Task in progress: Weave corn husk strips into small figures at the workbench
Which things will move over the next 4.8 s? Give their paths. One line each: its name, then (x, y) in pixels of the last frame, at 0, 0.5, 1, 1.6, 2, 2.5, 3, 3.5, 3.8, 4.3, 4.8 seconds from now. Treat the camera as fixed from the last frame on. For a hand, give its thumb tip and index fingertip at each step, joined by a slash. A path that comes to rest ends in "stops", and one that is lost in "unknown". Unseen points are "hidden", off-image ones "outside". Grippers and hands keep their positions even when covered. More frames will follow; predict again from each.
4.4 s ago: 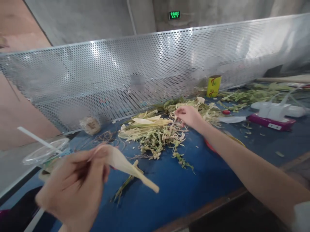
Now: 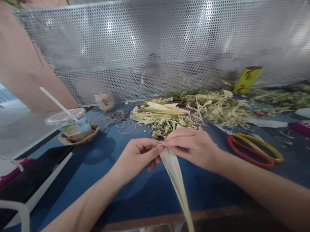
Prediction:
pale corn husk strip: (174, 174) (189, 173) (183, 173) (169, 174) (183, 174) (179, 172) (178, 168) (181, 171) (181, 172) (175, 169) (179, 170)
left hand: (165, 148)/(166, 154) (165, 145)/(165, 152) (169, 148)/(167, 156) (168, 148)/(165, 154) (167, 144)/(165, 155) (170, 152)/(170, 155) (169, 149)/(168, 152) (167, 148)/(166, 150) (167, 149)/(165, 149) (166, 149)/(162, 149) (167, 149)/(164, 146)
right hand: (169, 146)/(162, 147) (172, 147)/(167, 153) (169, 145)/(167, 147) (172, 148)/(169, 149) (172, 144)/(171, 150) (170, 149)/(169, 148) (167, 147)/(167, 147) (169, 146)/(168, 146) (169, 146)/(168, 146) (166, 148)/(164, 145) (167, 148)/(170, 146)

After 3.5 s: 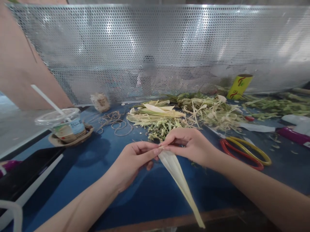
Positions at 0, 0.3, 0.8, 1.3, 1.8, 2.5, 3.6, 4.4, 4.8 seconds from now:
pale corn husk strip: (176, 174) (176, 174) (170, 172) (174, 172) (167, 171) (169, 169) (166, 166) stops
left hand: (162, 150)/(162, 152) (163, 152)/(161, 151) (161, 151)/(157, 151) (163, 151)/(160, 149) (162, 151)/(157, 147) (162, 149)/(159, 146) (161, 147)/(159, 140) stops

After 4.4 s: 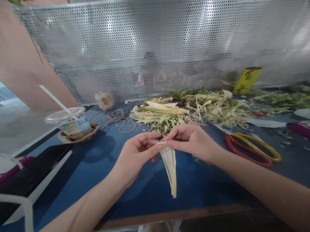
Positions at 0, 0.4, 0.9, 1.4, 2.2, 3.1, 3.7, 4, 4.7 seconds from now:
pale corn husk strip: (170, 162) (170, 160) (169, 159) (165, 159) (165, 157) (166, 155) (166, 152) stops
left hand: (164, 144)/(162, 136) (166, 146)/(163, 135) (166, 145)/(163, 136) (165, 145)/(162, 135) (165, 144)/(162, 134) (165, 144)/(163, 136) (164, 146)/(162, 142) stops

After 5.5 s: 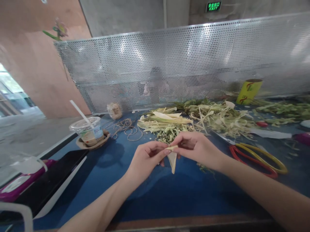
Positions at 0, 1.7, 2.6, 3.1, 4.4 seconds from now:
pale corn husk strip: (172, 157) (169, 138) (168, 139) (173, 142) (155, 134)
red and yellow scissors: (252, 157) (245, 145) (205, 171) (209, 175) (231, 154)
left hand: (171, 151)/(170, 151) (171, 139)/(168, 142) (170, 144)/(167, 146) (175, 146)/(170, 150) (160, 133)/(158, 136)
right hand: (173, 150)/(173, 149) (236, 148)/(242, 139) (195, 173)/(205, 166) (198, 176)/(213, 174) (221, 143)/(232, 144)

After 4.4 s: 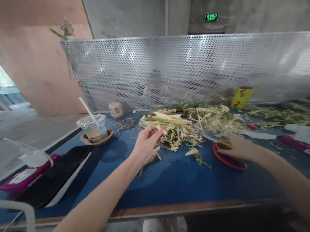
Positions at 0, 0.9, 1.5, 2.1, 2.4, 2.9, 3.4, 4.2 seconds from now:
pale corn husk strip: (161, 130) (156, 128) (163, 134) (167, 138) (166, 138) (167, 138) (167, 139) (166, 141)
red and yellow scissors: (225, 150) (231, 147) stops
small woven husk figure with green stems: (151, 159) (151, 159) (151, 159) (151, 159) (157, 148) (164, 143) (173, 147) (167, 143)
left hand: (166, 129)/(163, 132) (161, 130)/(159, 129) (166, 134)/(163, 135) (162, 155)/(158, 143) (160, 149)/(158, 147) (166, 145)/(166, 140) (173, 149)/(172, 140) (172, 145)/(168, 137)
right hand: (217, 141)/(226, 142) (175, 138)/(174, 134) (168, 136)/(166, 134) (171, 138)/(170, 139) (170, 138)/(169, 139) (171, 137)/(170, 139) (170, 138)/(169, 139) (172, 141)/(170, 140)

